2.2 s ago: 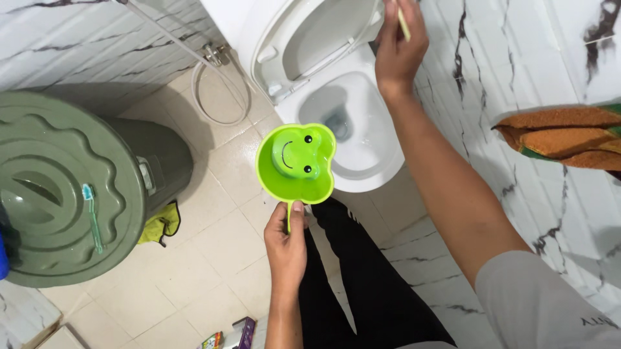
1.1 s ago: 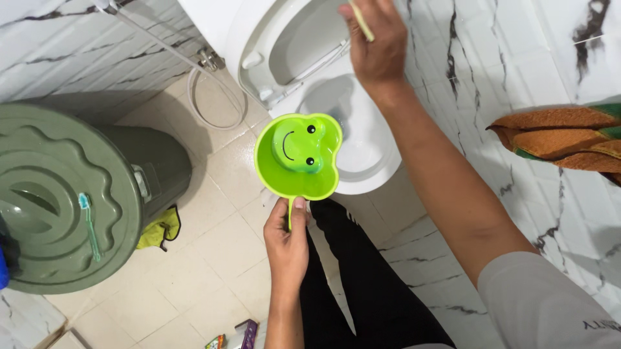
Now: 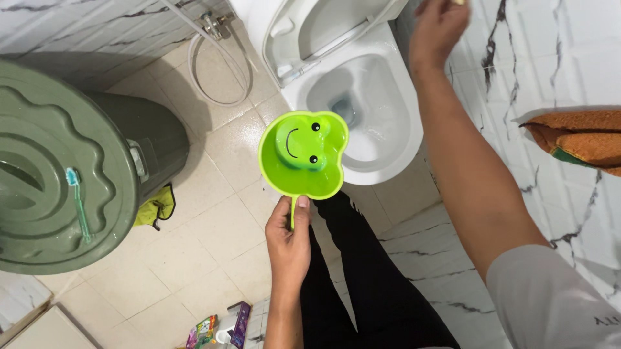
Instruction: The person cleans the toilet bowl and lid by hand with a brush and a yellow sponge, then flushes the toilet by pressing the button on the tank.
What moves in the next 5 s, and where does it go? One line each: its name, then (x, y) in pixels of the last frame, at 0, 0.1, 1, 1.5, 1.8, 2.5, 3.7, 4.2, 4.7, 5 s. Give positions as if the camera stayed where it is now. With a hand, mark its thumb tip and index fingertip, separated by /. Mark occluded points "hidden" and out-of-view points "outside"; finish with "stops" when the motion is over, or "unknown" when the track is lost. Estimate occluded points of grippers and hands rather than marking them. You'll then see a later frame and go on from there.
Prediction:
green frog-face water scoop: (303, 157) (304, 156) (306, 153) (307, 155) (300, 157) (273, 172) (273, 168) (295, 162) (310, 156) (314, 153)
pale yellow scrub brush: (458, 2) (452, 5) (409, 28) (399, 32) (351, 56) (322, 73) (300, 48) outside outside outside
left hand: (305, 198)/(314, 196) (304, 197)/(313, 197) (308, 195)/(316, 197) (308, 194)/(316, 200) (302, 198)/(311, 196) (276, 210)/(288, 210) (278, 212)/(290, 211) (299, 205)/(310, 207) (313, 197)/(322, 201) (317, 195)/(327, 197)
right hand: outside/(426, 4) outside/(429, 2) (404, 21)/(392, 24) (392, 32)/(385, 26) (357, 53)/(352, 47) (321, 72)/(315, 66) (307, 50)/(296, 37) (367, 1)/(365, 3) outside outside

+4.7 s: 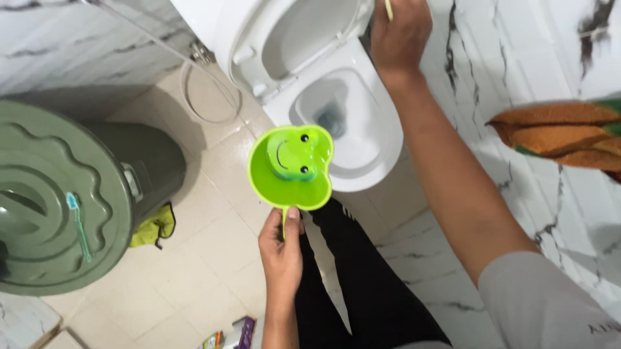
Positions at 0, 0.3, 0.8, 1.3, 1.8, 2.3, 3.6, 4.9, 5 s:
green frog-face water scoop: (290, 169) (294, 166) (297, 168) (300, 167) (304, 169) (299, 164) (285, 175) (258, 189) (252, 191)
pale yellow scrub brush: (388, 8) (402, 16) (414, 16) (395, 24) (405, 31) (367, 44) (354, 51) (295, 61) (292, 50)
left hand: (294, 208)/(304, 211) (297, 205)/(309, 207) (298, 205)/(307, 208) (300, 203)/(309, 205) (303, 204)/(312, 206) (300, 201)/(310, 203) (288, 211)/(298, 211) (262, 230)/(276, 228) (256, 232)/(271, 228)
right hand: outside (399, 1)/outside (404, 0)/(399, 10) (393, 14)/(386, 17) (394, 19)/(392, 27) (374, 53)/(374, 40) (363, 54)/(359, 48) (303, 64)/(298, 56) (307, 54)/(298, 46)

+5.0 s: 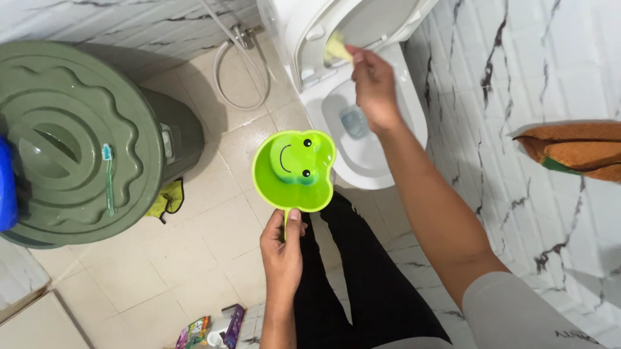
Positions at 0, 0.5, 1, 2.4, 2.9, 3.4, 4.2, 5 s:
green frog-face water scoop: (294, 173) (290, 173) (262, 207) (296, 329) (231, 166) (64, 159) stops
pale yellow scrub brush: (343, 51) (383, 3) outside (370, 314) (246, 152) (69, 136) stops
green toothbrush: (110, 179) (110, 179) (110, 179) (110, 179) (110, 179) (110, 179) (110, 179) (358, 29)
left hand: (295, 211)/(306, 210) (291, 214)/(304, 216) (267, 256)/(282, 262) outside (218, 230)/(229, 221) (87, 182)/(99, 185) (141, 211)/(131, 213) (319, 99)/(309, 80)
right hand: (357, 56)/(347, 49) (396, 14)/outside outside outside (238, 189)/(239, 116) (151, 197)/(148, 171) (184, 177)/(184, 155) (370, 61)/(369, 45)

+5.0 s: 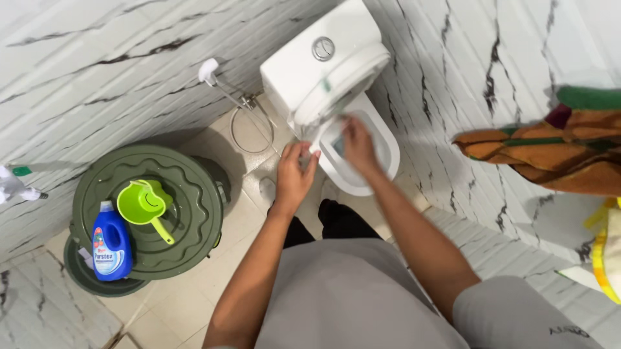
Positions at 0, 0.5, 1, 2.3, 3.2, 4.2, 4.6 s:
green frog-face water scoop: (144, 204) (144, 204) (144, 204) (144, 204) (144, 204) (144, 204) (123, 202)
pale yellow scrub brush: (146, 190) (146, 190) (146, 190) (146, 190) (146, 190) (139, 185) (136, 183)
green toothbrush: (335, 103) (374, 74) (361, 97) (344, 93) (350, 39) (346, 78) (290, 111)
white toilet lid and seat: (342, 91) (339, 89) (343, 97) (359, 147) stops
left hand: (317, 154)/(310, 144) (335, 137)/(318, 102) (343, 145)/(317, 107) (321, 154)/(313, 140) (284, 116)/(270, 92) (173, 193)/(167, 192) (148, 224)/(144, 225)
right hand: (344, 125)/(342, 115) (375, 100)/(365, 78) (380, 118)/(371, 96) (364, 113)/(354, 93) (343, 50)/(340, 34) (340, 97)/(337, 74) (288, 131)/(277, 113)

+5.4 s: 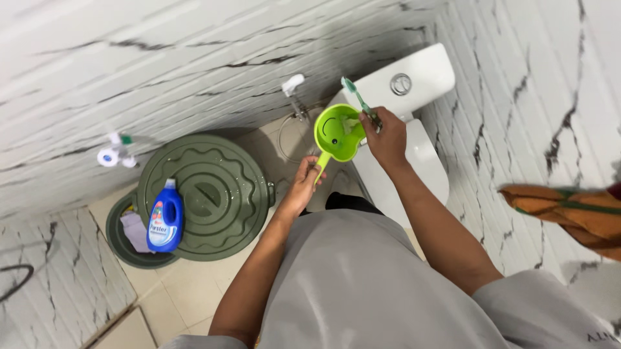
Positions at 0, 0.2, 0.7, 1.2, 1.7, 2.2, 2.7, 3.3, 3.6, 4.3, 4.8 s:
green frog-face water scoop: (339, 134) (353, 124) (365, 119) (352, 114) (346, 110) (349, 104) (341, 105) (339, 104) (333, 101) (342, 96) (351, 83)
pale yellow scrub brush: (355, 123) (380, 114) (377, 137) (370, 118) (364, 116) (353, 113) (337, 109) (346, 110) (343, 106) (354, 97) (365, 83)
green toothbrush: (360, 101) (387, 113) (355, 150) (387, 125) (380, 116) (353, 129) (381, 109) (395, 93) (366, 103) (422, 70) (402, 70)
left hand: (318, 167)/(320, 161) (338, 159)/(339, 151) (355, 142)/(358, 146) (343, 139)/(347, 143) (341, 138)/(346, 142) (349, 132)/(350, 136) (337, 130)/(340, 135) (334, 124)/(338, 138) (329, 122)/(338, 135) (339, 119)/(344, 129) (351, 112)/(353, 119)
right hand: (359, 115)/(365, 111) (385, 121)/(391, 117) (364, 159)/(366, 146) (379, 136)/(377, 138) (375, 131)/(374, 134) (356, 147)/(357, 138) (392, 128)/(388, 107) (389, 119)/(385, 99) (384, 118)/(376, 96) (416, 86)/(416, 73) (415, 87)/(415, 64)

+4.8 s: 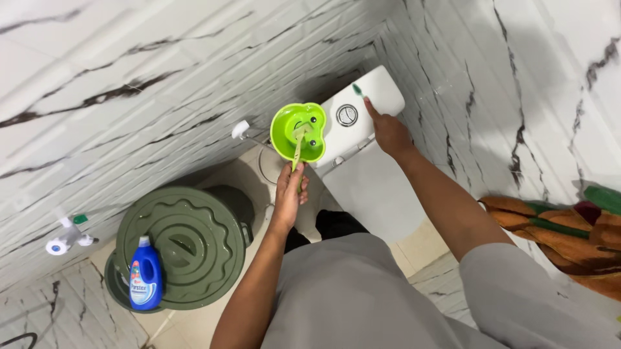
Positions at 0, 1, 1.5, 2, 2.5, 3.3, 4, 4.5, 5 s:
green frog-face water scoop: (298, 134) (307, 128) (308, 133) (312, 136) (314, 131) (293, 145) (290, 140) (290, 143) (278, 152)
pale yellow scrub brush: (299, 144) (307, 139) (308, 146) (311, 149) (314, 143) (295, 156) (292, 151) (292, 154) (280, 162)
green toothbrush: (365, 99) (372, 129) (384, 137) (400, 130) (393, 108) (398, 126) (358, 152) (369, 149) (378, 119)
left hand: (300, 167)/(308, 170) (311, 162)/(315, 161) (312, 167)/(317, 167) (313, 170)/(318, 169) (315, 165)/(320, 164) (296, 176)/(303, 175) (293, 174)/(300, 172) (293, 177)/(299, 176) (282, 182)/(289, 181)
right hand: (383, 114)/(377, 91) (389, 146)/(386, 123) (387, 155)/(388, 135) (387, 154)/(392, 133) (392, 129)/(396, 105) (393, 132)/(399, 114) (374, 169)/(370, 150) (375, 167)/(371, 160) (378, 140)/(375, 119)

